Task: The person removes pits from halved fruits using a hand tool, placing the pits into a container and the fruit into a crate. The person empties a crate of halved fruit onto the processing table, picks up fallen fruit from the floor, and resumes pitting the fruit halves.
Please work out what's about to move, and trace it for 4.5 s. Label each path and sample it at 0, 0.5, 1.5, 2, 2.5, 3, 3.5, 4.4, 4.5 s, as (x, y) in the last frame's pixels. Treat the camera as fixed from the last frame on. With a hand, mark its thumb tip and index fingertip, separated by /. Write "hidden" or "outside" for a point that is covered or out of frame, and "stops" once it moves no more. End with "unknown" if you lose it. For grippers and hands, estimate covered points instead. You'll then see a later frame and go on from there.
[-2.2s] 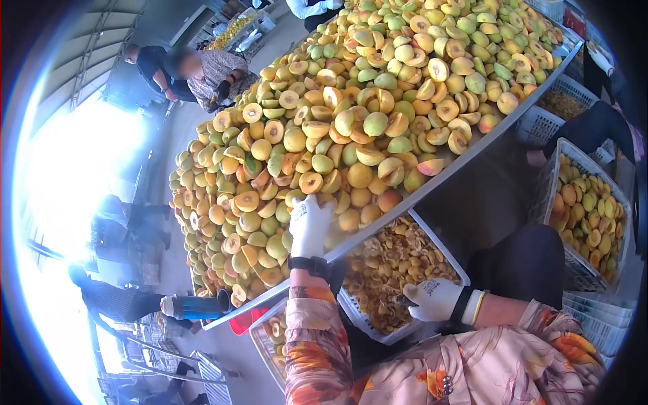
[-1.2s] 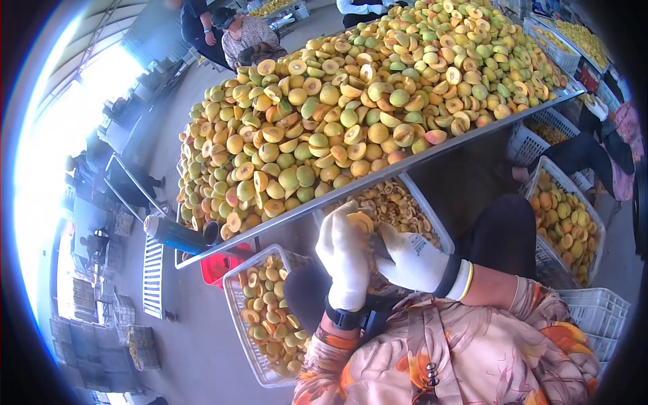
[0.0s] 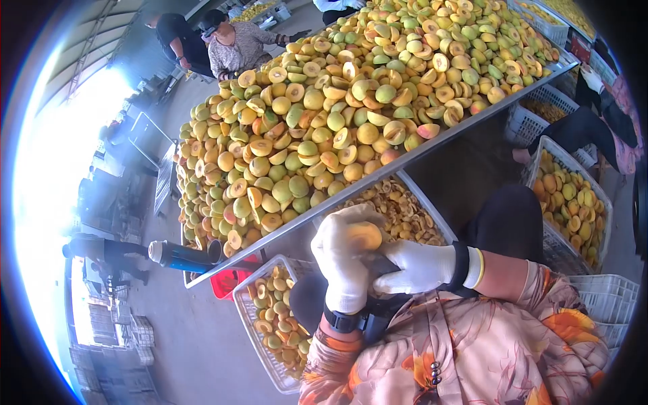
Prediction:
metal pitting tool: (377, 262) (367, 255) (385, 238) (348, 250) (376, 272) (367, 275) (401, 242) (413, 251) (407, 258)
white plastic crate of fruit halves: (279, 322) (279, 322) (279, 322) (279, 322) (279, 322) (279, 322) (279, 322) (291, 327) (294, 325)
yellow peach half: hidden hidden (262, 198) (325, 242) (346, 258) (356, 254) (273, 331) hidden hidden
left hand: (345, 222)/(364, 211) (324, 209)/(354, 209) (264, 201)/(249, 196) (327, 238)/(329, 228) (333, 252)/(337, 238) (337, 239)/(361, 226) (266, 332)/(265, 330) (333, 357)/(314, 346) (332, 352)/(313, 340)
right hand: (380, 287)/(351, 265) (378, 283)/(382, 284) (387, 247)/(390, 238) (356, 266)/(351, 246) (365, 290)/(363, 270) (383, 300)/(391, 296) (408, 259)/(410, 250) (419, 259)/(410, 246) (411, 269)/(408, 255)

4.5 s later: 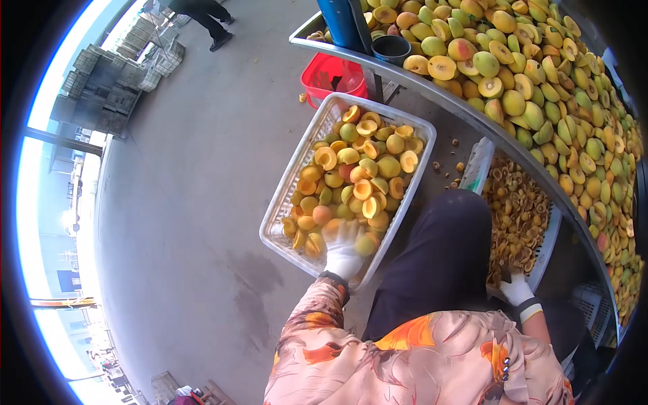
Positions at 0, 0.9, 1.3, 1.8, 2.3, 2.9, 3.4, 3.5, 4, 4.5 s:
metal pitting tool: (505, 272) (508, 267) (445, 170) (403, 163) (404, 169) (440, 164) (451, 172) (454, 171) (466, 176) (470, 184)
left hand: (360, 254)/(359, 226) (299, 245)/(292, 236) (297, 163)/(289, 172) (295, 162)/(287, 171) (292, 165)/(283, 176) (327, 164)/(320, 149) (339, 126)/(325, 122) (339, 127)/(330, 122) (353, 118)/(347, 106) (346, 121)/(335, 107)
right hand: (501, 284)/(506, 269) (502, 276)/(507, 266) (439, 185)/(442, 172) (399, 175)/(402, 169) (400, 185)/(403, 179) (435, 177)/(436, 167) (447, 182)/(448, 176) (450, 181)/(452, 174) (461, 187)/(462, 176) (464, 191)/(466, 181)

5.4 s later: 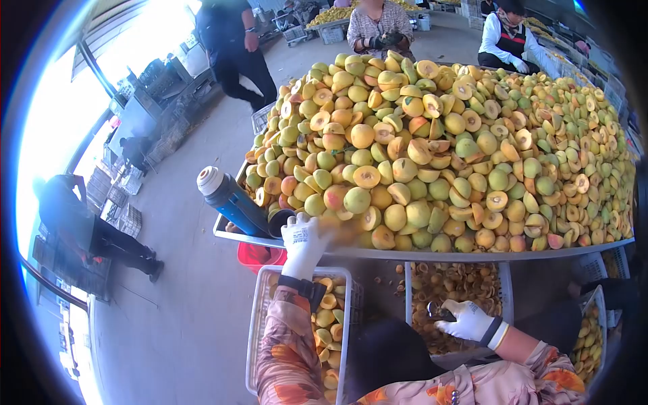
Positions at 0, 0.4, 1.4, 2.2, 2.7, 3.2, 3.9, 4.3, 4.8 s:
metal pitting tool: (438, 312) (464, 310) (500, 367) (478, 342) (472, 327) (482, 320) (492, 349) (498, 363) (485, 338)
yellow peach half: (326, 227) (375, 252) (505, 340) hidden hidden hidden hidden hidden hidden
yellow peach half: hidden hidden hidden hidden hidden (385, 236) (493, 335) (516, 347) (498, 313)
left hand: (331, 236)/(315, 222) (377, 256)/(377, 237) (512, 331)/(516, 317) (306, 355)/(291, 347) (325, 292)/(322, 291) (388, 236)/(366, 231) (490, 333)/(493, 303) (519, 339)/(515, 320) (495, 298)/(500, 293)
right hand: (437, 325)/(444, 313) (461, 333)/(468, 312) (487, 393)/(483, 384) (483, 353)/(485, 340) (475, 339)/(478, 327) (483, 333)/(485, 320) (483, 361)/(495, 341) (488, 374)/(495, 349) (473, 348)/(469, 333)

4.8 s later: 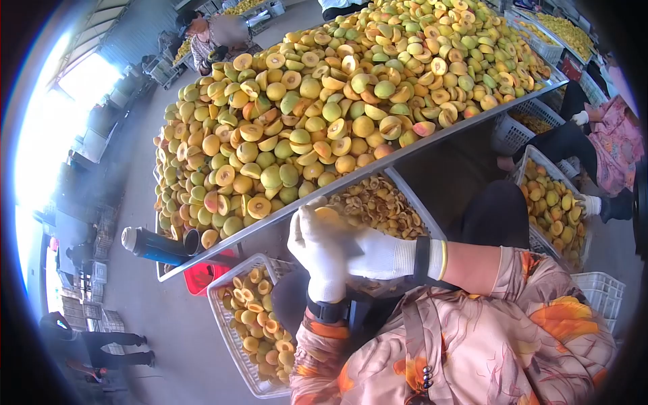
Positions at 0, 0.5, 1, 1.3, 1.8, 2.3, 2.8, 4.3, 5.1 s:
metal pitting tool: (349, 246) (347, 242) (359, 238) (368, 238) (394, 254) (384, 260) (396, 251) (365, 267) (369, 263)
yellow peach half: (327, 218) (324, 217) (340, 215) (349, 214) (377, 229) (287, 276) hidden hidden hidden
yellow peach half: (259, 208) (259, 208) (259, 208) (259, 208) (259, 208) (259, 208) (259, 208) (345, 247) (348, 240)
left hand: (299, 207)/(324, 200) (297, 208)/(315, 201) (312, 203)/(332, 199) (324, 200)/(343, 197) (356, 205)/(383, 207) (247, 271)/(285, 251) (305, 350)/(286, 343) (318, 244)/(330, 227) (318, 227)/(337, 213)
right hand: (339, 260)/(328, 249) (344, 261)/(339, 256) (364, 262)/(357, 263) (371, 266)/(373, 269) (405, 285)/(407, 284) (400, 288)/(400, 285) (399, 261)/(404, 247) (367, 285)/(362, 263) (375, 285)/(351, 271)

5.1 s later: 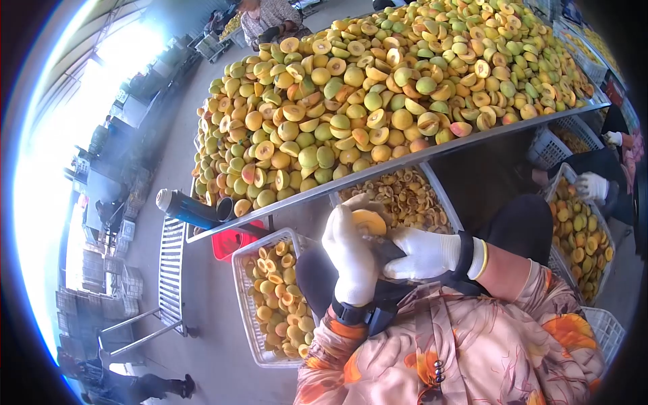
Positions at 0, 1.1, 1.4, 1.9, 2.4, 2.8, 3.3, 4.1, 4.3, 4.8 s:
metal pitting tool: (385, 249) (411, 254) (407, 253) (403, 243) (405, 230) (372, 226) (388, 250) (391, 257) (398, 249) (412, 246)
yellow-green peach half: (281, 180) (281, 180) (281, 180) (281, 180) (291, 179) (349, 207) (373, 225) (384, 230) (385, 220) hidden
left hand: (341, 207)/(362, 197) (317, 329)/(301, 323) (320, 317)/(306, 307) (270, 186)/(264, 185) (295, 171)/(287, 169) (330, 196)/(341, 182) (354, 221)/(357, 206) (366, 210)/(391, 207) (359, 194)/(390, 193) (274, 267)/(259, 258)
right hand: (386, 270)/(367, 254) (415, 264)/(419, 255) (410, 260)/(415, 254) (406, 250)/(407, 243) (404, 240)/(404, 226) (371, 244)/(368, 209) (387, 264)/(384, 235) (392, 285)/(392, 282) (414, 281)/(415, 281) (415, 254)/(417, 245)

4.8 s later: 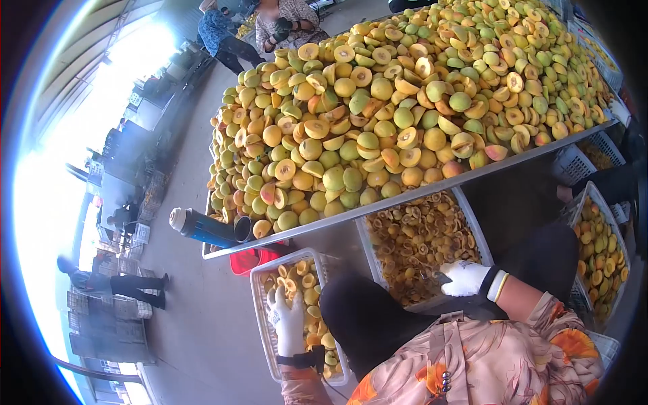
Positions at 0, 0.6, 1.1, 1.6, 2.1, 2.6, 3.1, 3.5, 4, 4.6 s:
metal pitting tool: (441, 277) (434, 264) (421, 293) (442, 306) (432, 299) (430, 286) (440, 292) (429, 284) (442, 269) (456, 248)
yellow peach half: hidden (325, 185) (402, 273) (435, 289) (417, 276) (420, 264) (437, 270) (309, 308) hidden hidden
yellow peach half: hidden hidden hidden hidden hidden hidden hidden hidden (318, 204) (431, 279)
left hand: (297, 296)/(281, 286) (329, 187)/(320, 175) (370, 269)/(394, 248) (419, 282)/(431, 268) (396, 264)/(405, 251) (395, 248)/(411, 237) (417, 249)/(444, 244) (296, 295)/(305, 290) (325, 210)/(308, 194) (439, 299)/(413, 249)
right hand: (444, 286)/(445, 276) (432, 274)/(435, 261) (417, 310)/(423, 288) (442, 325)/(440, 308) (434, 331)/(421, 314) (430, 313)/(412, 290) (449, 320)/(452, 321) (436, 305)/(440, 298) (444, 278)/(450, 267) (443, 274)/(439, 265)

